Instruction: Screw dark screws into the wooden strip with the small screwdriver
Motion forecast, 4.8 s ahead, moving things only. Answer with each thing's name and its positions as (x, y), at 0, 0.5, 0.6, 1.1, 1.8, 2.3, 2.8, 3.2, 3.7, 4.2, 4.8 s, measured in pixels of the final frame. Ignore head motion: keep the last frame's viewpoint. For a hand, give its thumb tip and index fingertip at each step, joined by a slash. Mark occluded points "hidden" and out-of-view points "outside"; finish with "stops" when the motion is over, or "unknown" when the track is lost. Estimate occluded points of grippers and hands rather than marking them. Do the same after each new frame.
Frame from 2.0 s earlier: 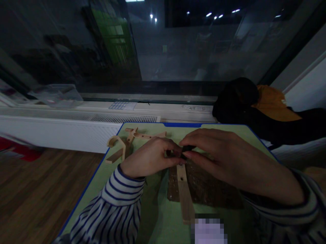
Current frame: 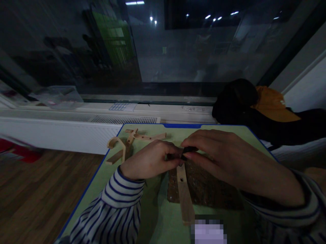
dark screw: (181, 164) (181, 165) (181, 165) (181, 164) (181, 164) (181, 164) (181, 165) (181, 164) (183, 161) (180, 158) (178, 155)
left hand: (183, 161)/(183, 163) (185, 161)/(181, 162) (184, 161)/(181, 163) (184, 163)/(183, 161) (183, 160)/(180, 164) (183, 160)/(181, 163) (183, 161)/(183, 162) (183, 161)/(183, 163) (171, 162)/(174, 163) (174, 171)/(179, 167) (175, 173)/(179, 166)
right hand: (190, 154)/(184, 152) (189, 157)/(179, 151) (188, 156)/(179, 152) (187, 156)/(183, 155) (188, 155)/(180, 150) (188, 155)/(178, 149) (188, 155)/(182, 151) (187, 156)/(181, 151) (189, 154)/(184, 151) (188, 157)/(177, 150) (190, 154)/(176, 148)

